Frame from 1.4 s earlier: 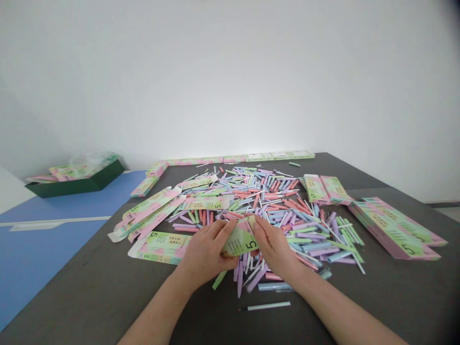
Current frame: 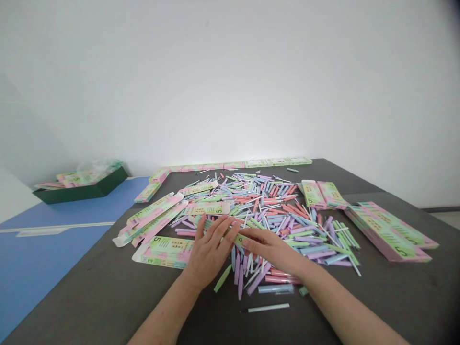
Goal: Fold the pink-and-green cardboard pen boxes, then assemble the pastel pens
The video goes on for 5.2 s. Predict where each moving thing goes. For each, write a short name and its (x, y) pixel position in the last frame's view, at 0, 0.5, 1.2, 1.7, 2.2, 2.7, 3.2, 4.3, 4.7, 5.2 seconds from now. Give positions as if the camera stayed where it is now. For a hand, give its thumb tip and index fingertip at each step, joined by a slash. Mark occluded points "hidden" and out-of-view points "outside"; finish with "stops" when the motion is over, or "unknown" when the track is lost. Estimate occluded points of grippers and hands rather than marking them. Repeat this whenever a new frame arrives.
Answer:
pink-and-green cardboard pen box: (229, 235) (311, 205) (395, 220) (391, 222) stops
pink-and-green cardboard pen box: (207, 208) (207, 208) (207, 208) (207, 208) (204, 207) (203, 205) (207, 220) (216, 225) stops
left hand: (230, 240)/(239, 225) (220, 227)/(217, 207) (215, 226)/(218, 212) (192, 222)/(191, 208) (186, 224)/(186, 209) (189, 223)/(187, 211) (195, 217)/(189, 210) (207, 228)/(208, 213) (209, 226)/(208, 213) (222, 244)/(233, 219)
right hand: (241, 240)/(234, 242) (331, 224)/(319, 213) (406, 231)/(421, 226) (297, 212)/(294, 203) (215, 219)/(217, 208) (222, 211)/(222, 205) (243, 241)/(234, 214) (236, 258)/(241, 226) (236, 258)/(241, 226) (244, 247)/(241, 221)

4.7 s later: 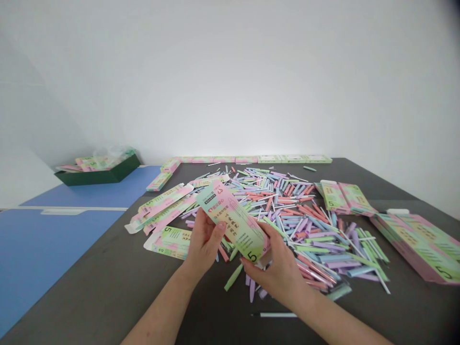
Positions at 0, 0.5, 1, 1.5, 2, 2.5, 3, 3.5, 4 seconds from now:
pink-and-green cardboard pen box: (233, 222) (233, 225) (229, 235) (231, 237) (232, 239) (234, 239) (236, 240) (233, 239) (236, 230)
left hand: (224, 222)/(223, 208) (236, 241)/(250, 217) (233, 241)/(241, 219) (243, 248)/(243, 221) (246, 250)/(247, 224) (248, 250)/(248, 223) (251, 254)/(250, 226) (249, 249)/(251, 225) (243, 241)/(251, 219)
right hand: (249, 257)/(257, 225) (259, 247)/(258, 219) (266, 249)/(261, 222) (265, 244)/(261, 226) (265, 243)/(258, 237) (267, 235)/(254, 217) (268, 234)/(257, 217) (254, 245)/(261, 213) (264, 230)/(257, 219)

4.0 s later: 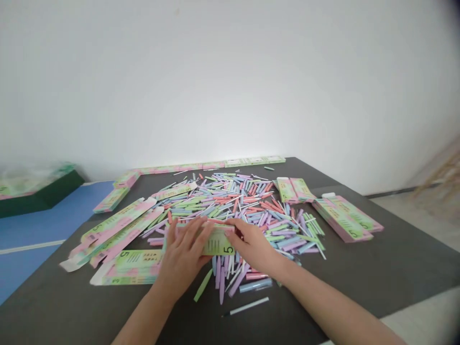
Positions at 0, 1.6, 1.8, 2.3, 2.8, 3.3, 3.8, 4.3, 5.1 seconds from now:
pink-and-green cardboard pen box: (201, 239) (353, 209) stops
pink-and-green cardboard pen box: (135, 267) (146, 267) (148, 267) (148, 274) (197, 250) (215, 218) (221, 227) (195, 226) (197, 227)
left hand: (211, 247)/(215, 224) (146, 282)/(147, 248) (146, 286)/(148, 252) (145, 294)/(147, 261) (194, 267)/(196, 227) (202, 236)/(179, 213) (207, 249)/(201, 216) (214, 244)/(214, 233) (204, 233)/(213, 229)

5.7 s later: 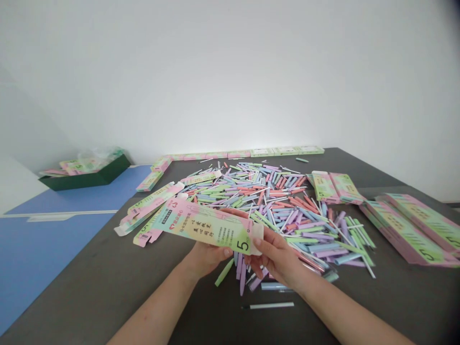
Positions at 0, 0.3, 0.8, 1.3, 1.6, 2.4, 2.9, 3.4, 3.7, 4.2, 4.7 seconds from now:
pink-and-green cardboard pen box: (206, 226) (205, 224) (209, 226) (211, 228) (209, 230) (209, 229) (208, 227) (214, 220) (241, 205) (331, 177) (330, 181)
left hand: (232, 253)/(236, 221) (230, 245)/(233, 216) (232, 248)/(237, 222) (235, 253)/(240, 228) (238, 256)/(243, 232) (235, 247)/(240, 230) (238, 247)/(242, 228) (231, 240)/(239, 227) (236, 235)/(237, 217) (176, 208)/(167, 202) (169, 217)/(163, 211)
right hand: (253, 241)/(244, 234) (247, 250)/(250, 221) (257, 241)/(253, 229) (257, 232)/(252, 225) (259, 230)/(255, 226) (254, 247)/(251, 211) (253, 247)/(251, 213) (241, 251)/(243, 211) (261, 232)/(261, 207) (331, 187)/(343, 185) (318, 189)/(343, 184)

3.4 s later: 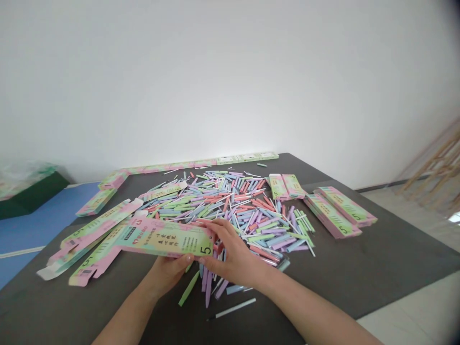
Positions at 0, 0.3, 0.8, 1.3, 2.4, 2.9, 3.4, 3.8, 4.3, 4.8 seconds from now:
pink-and-green cardboard pen box: (167, 238) (194, 218) (280, 180) (281, 184) (281, 183) (277, 186) stops
pink-and-green cardboard pen box: (104, 252) (104, 252) (104, 252) (104, 252) (107, 239) (112, 241) (136, 222) (201, 225) (197, 227) (206, 241)
left hand: (193, 254)/(203, 239) (197, 249)/(201, 229) (128, 231)/(118, 226) (122, 243)/(113, 237) (107, 249)/(102, 239) (125, 254)/(104, 249) (139, 250)/(117, 232) (194, 249)/(184, 221) (194, 253)/(174, 225) (188, 255)/(198, 238)
right hand: (203, 263)/(204, 223) (222, 240)/(222, 215) (282, 188)/(291, 185) (274, 191)/(292, 185) (271, 191)/(287, 177) (226, 221)/(228, 205) (220, 234)/(217, 224) (237, 217)/(231, 218) (237, 214)/(232, 224) (223, 227)/(222, 226)

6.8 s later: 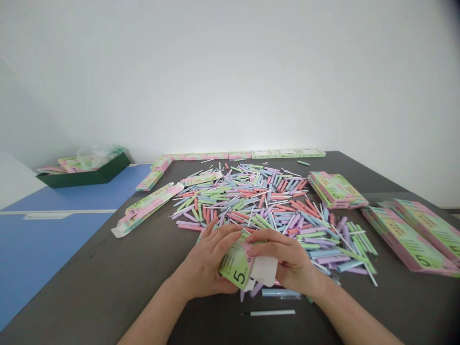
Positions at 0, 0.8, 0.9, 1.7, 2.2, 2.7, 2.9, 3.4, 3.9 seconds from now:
pink-and-green cardboard pen box: (234, 256) (223, 253) (223, 253) (222, 250) (220, 251) (221, 252) (219, 251) (217, 249) (212, 247)
left hand: (240, 279)/(243, 239) (244, 264)/(233, 237) (244, 265)/(235, 238) (242, 260)/(233, 235) (240, 259)/(235, 235) (245, 262)/(236, 236) (244, 260)/(234, 235) (238, 254)/(231, 234) (239, 252)/(232, 229)
right hand: (260, 261)/(247, 256) (255, 268)/(247, 243) (256, 267)/(248, 246) (262, 256)/(249, 233) (254, 248)/(245, 230) (253, 252)/(244, 225) (254, 253)/(248, 222) (243, 267)/(240, 228) (245, 246)/(239, 221)

